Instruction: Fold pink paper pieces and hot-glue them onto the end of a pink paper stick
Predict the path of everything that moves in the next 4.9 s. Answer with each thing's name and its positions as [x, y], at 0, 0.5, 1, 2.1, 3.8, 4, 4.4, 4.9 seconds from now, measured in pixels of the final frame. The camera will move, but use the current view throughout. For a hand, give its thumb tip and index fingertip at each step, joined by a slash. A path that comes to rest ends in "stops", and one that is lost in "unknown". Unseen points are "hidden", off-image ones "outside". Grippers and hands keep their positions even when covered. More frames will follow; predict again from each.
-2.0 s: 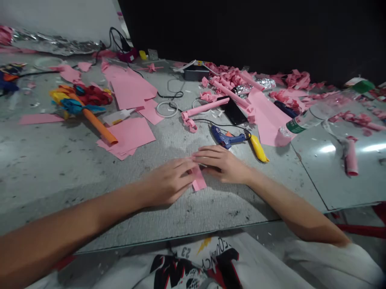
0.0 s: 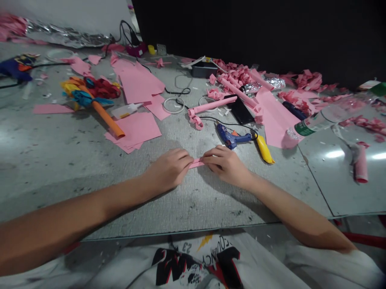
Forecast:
left hand: [190, 164]/[192, 166] [189, 171]/[194, 167] [189, 176]/[191, 173] [189, 173]/[188, 175] [182, 181]/[188, 175] [181, 183]/[188, 175] [185, 178]/[189, 172] [184, 173]/[188, 168]
right hand: [206, 162]/[199, 164] [206, 166]/[201, 167] [208, 168]/[198, 164] [209, 163]/[206, 165] [220, 172]/[213, 170] [218, 169]/[210, 166] [204, 177]/[194, 167] [200, 174]/[198, 168]

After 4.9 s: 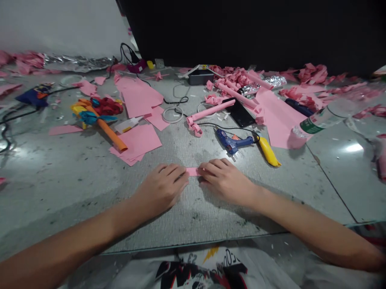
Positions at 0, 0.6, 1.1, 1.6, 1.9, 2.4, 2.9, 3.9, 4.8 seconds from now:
left hand: [186, 182]/[189, 177] [187, 184]/[192, 178] [185, 184]/[191, 178] [188, 182]/[190, 179] [189, 177]/[190, 175] [191, 169]/[191, 172] [193, 170]/[197, 168] [194, 175]/[193, 175] [194, 178]/[199, 172]
right hand: [202, 183]/[200, 176] [201, 187]/[193, 174] [208, 186]/[201, 178] [214, 178]/[205, 175] [206, 177]/[202, 174] [206, 169]/[203, 169] [207, 171]/[205, 170] [210, 175]/[207, 177] [207, 181]/[201, 173]

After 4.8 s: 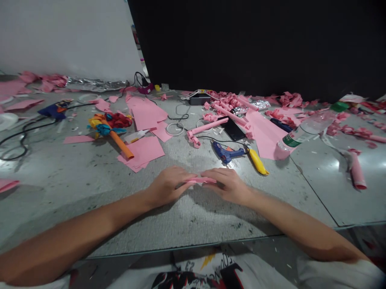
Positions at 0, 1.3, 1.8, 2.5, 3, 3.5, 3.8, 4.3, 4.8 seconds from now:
folded pink paper strip: [198, 180] [200, 185] [199, 187] [196, 170] [203, 171] [201, 172] [197, 171] [198, 171] [197, 168]
left hand: [193, 183]/[197, 178] [195, 186]/[198, 187] [193, 187]/[195, 191] [199, 155]/[201, 154] [198, 157]/[201, 154] [198, 157]/[202, 154] [196, 156]/[202, 157] [195, 158]/[197, 160] [196, 158]/[197, 161]
right hand: [204, 186]/[199, 178] [204, 187]/[204, 189] [202, 190]/[202, 191] [192, 162]/[193, 166] [195, 162]/[193, 166] stops

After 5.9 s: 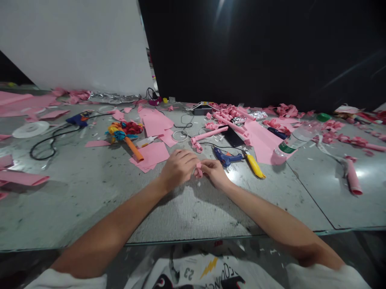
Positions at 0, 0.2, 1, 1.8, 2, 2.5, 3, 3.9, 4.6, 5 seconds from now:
folded pink paper strip: [199, 169] [198, 164] [198, 167] [198, 160] [197, 164] [196, 161] [199, 169] [204, 154] [211, 148] [205, 151]
left hand: [196, 162]/[199, 163] [198, 160]/[198, 162] [198, 160]/[198, 163] [200, 160]/[199, 163] [200, 161]/[199, 163] [198, 160]/[198, 163] [197, 163]/[200, 164] [196, 155]/[196, 160] [197, 159]/[197, 160] [190, 166]/[189, 165]
right hand: [196, 164]/[198, 173] [196, 164]/[199, 173] [194, 166]/[195, 172] [195, 166]/[194, 171] [193, 167]/[193, 171] [194, 165]/[194, 171] [195, 165]/[195, 173] [204, 155]/[202, 161] [213, 152]/[209, 153] [210, 155]/[207, 157]

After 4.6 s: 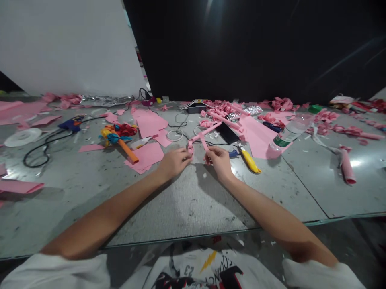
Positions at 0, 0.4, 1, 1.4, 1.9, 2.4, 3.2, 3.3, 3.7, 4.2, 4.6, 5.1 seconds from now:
folded pink paper strip: [205, 145] [198, 149] [192, 156] [193, 154] [190, 157] [186, 172] stops
pink paper stick with folded decorations: [206, 132] [203, 136] [200, 136] [198, 136] [197, 138] stops
left hand: [192, 158]/[192, 159] [186, 165]/[185, 164] [185, 165]/[182, 163] [182, 154]/[182, 157] [181, 152]/[180, 158] [180, 153]/[175, 162] [190, 163]/[187, 171] [189, 162]/[187, 169] stops
right hand: [207, 150]/[204, 150] [205, 153]/[202, 155] [202, 160]/[199, 162] [204, 159]/[204, 164] [198, 160]/[200, 165] [194, 165]/[193, 169] [190, 166]/[192, 170] [191, 165]/[194, 169] [193, 161]/[195, 165] [190, 166]/[189, 167] [189, 167]/[190, 170] [196, 156]/[199, 161]

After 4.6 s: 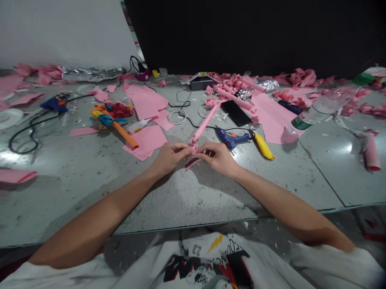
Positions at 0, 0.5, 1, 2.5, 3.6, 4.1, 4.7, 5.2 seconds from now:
folded pink paper strip: [195, 162] [195, 162] [195, 162] [197, 162] [197, 152] [197, 152] [194, 151] [191, 153]
left hand: [194, 149]/[193, 156] [193, 147]/[192, 155] [194, 146]/[192, 153] [193, 147]/[191, 151] [192, 148]/[187, 146] [190, 148]/[186, 146] [188, 145]/[185, 144] [183, 142]/[176, 133]
right hand: [195, 154]/[196, 157] [203, 141]/[206, 147] [208, 139]/[206, 134] [202, 163]/[204, 161] [200, 153]/[202, 156] [198, 154]/[201, 158] [197, 153]/[198, 151] [196, 155]/[197, 153]

